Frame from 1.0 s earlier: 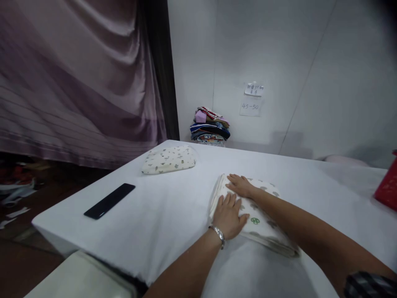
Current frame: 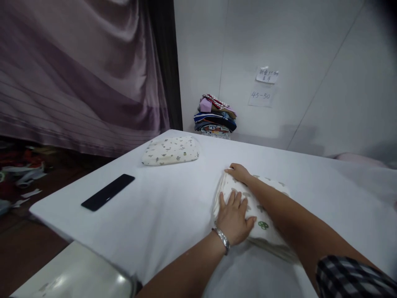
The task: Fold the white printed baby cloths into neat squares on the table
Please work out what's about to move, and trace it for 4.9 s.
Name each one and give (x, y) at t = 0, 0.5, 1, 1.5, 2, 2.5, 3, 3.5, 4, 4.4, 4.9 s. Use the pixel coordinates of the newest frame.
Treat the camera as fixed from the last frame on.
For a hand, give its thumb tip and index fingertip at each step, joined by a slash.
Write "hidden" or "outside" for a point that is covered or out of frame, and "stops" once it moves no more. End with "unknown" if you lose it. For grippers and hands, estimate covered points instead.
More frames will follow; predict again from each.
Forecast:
white mushroom-print baby cloth: (254, 205) (254, 205) (254, 205) (254, 205) (258, 205) (259, 215) (264, 213) (264, 213) (264, 213) (264, 213) (261, 215)
left hand: (257, 219)/(249, 200) (257, 220)/(249, 201) (255, 216)/(249, 201) (250, 209)/(246, 201) (230, 198)/(221, 184) (214, 185)/(212, 184) (227, 205)/(225, 194) (238, 206)/(231, 192) (244, 210)/(237, 194) (244, 211)/(238, 195) (225, 194)/(219, 187)
right hand: (225, 170)/(229, 172) (224, 180)/(224, 170) (239, 185)/(238, 173) unknown

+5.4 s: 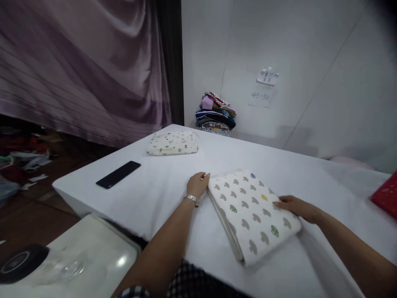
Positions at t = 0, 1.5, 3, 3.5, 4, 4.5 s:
white mushroom-print baby cloth: (249, 209) (284, 232) (289, 234) (263, 192) (258, 199) (259, 201)
left hand: (209, 174)/(208, 176) (237, 213)/(223, 198) (253, 208)/(247, 209) (235, 173)/(232, 179) (230, 180)/(221, 182) (232, 187)/(217, 181)
right hand: (273, 201)/(272, 206) (311, 235)/(300, 230) (314, 237)/(302, 222) (285, 196)/(280, 187) (279, 199)/(277, 191) (279, 200)/(277, 192)

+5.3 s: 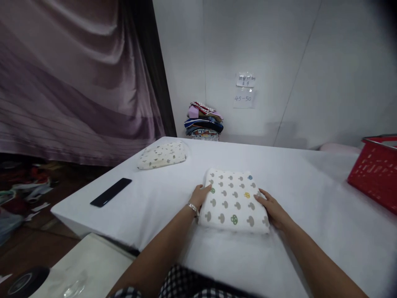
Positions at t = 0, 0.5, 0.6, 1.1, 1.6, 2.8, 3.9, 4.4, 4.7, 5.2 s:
white mushroom-print baby cloth: (233, 199) (234, 197) (236, 198) (240, 202) (240, 204) (228, 184) (228, 187) stops
left hand: (212, 185)/(204, 185) (212, 184)/(214, 190) (212, 184)/(215, 190) (219, 187)/(218, 188) (226, 187)/(222, 186) (213, 170)/(204, 167) (204, 187)/(200, 192) stops
right hand: (254, 195)/(257, 189) (252, 191)/(248, 194) (253, 190)/(248, 194) (250, 191)/(251, 191) (246, 189)/(247, 189) (246, 182)/(249, 180) (249, 207)/(257, 216) (220, 188)/(224, 176) (225, 189)/(230, 179) (208, 171)/(212, 164)

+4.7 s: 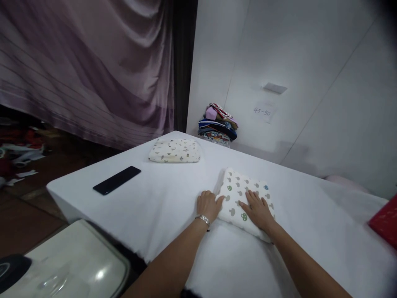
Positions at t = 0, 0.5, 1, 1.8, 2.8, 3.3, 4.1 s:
left hand: (222, 196)/(216, 201) (222, 197)/(216, 201) (232, 193)/(228, 184) (242, 191)/(234, 181) (239, 180)/(232, 173) stops
right hand: (242, 203)/(247, 193) (225, 179)/(229, 172) (226, 182)/(228, 174) (250, 183)/(252, 178) (242, 183)/(243, 176) (242, 183)/(243, 176) (242, 194)/(243, 185)

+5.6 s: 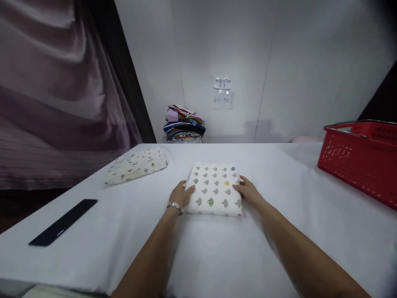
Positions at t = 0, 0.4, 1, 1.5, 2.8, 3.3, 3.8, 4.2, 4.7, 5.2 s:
white mushroom-print baby cloth: (213, 189) (207, 190) (210, 189) (210, 189) (210, 189) (210, 189) (210, 189) (210, 189) (209, 192) (207, 194)
left hand: (192, 186)/(185, 182) (186, 186)/(182, 182) (207, 196)/(206, 189) (199, 188)/(193, 181) (210, 170)/(203, 165) (224, 172)/(220, 166) (227, 173)/(223, 168) (225, 176)/(224, 172) (188, 184)/(182, 186) (186, 186)/(182, 191)
right hand: (233, 185)/(239, 175) (231, 184)/(241, 179) (229, 189)/(239, 180) (226, 195)/(238, 181) (226, 195)/(232, 179) (224, 195)/(234, 180) (225, 194)/(233, 181) (225, 194)/(235, 180) (225, 194)/(237, 181) (222, 200)/(236, 183)

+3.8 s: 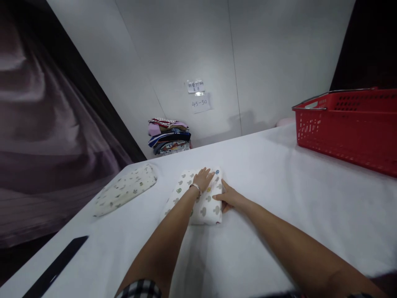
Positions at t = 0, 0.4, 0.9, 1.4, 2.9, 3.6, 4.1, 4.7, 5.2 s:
left hand: (214, 175)/(211, 170) (212, 178)/(211, 175) (177, 196)/(173, 198) (176, 198)/(174, 204) (171, 200)/(176, 205) stops
right hand: (212, 197)/(221, 181) (212, 197)/(222, 180) (211, 197)/(224, 180) (210, 204)/(223, 182) (179, 191)/(181, 181) (176, 187)/(179, 178) (182, 184)/(185, 175) (202, 180)/(205, 171) (217, 169)/(221, 165)

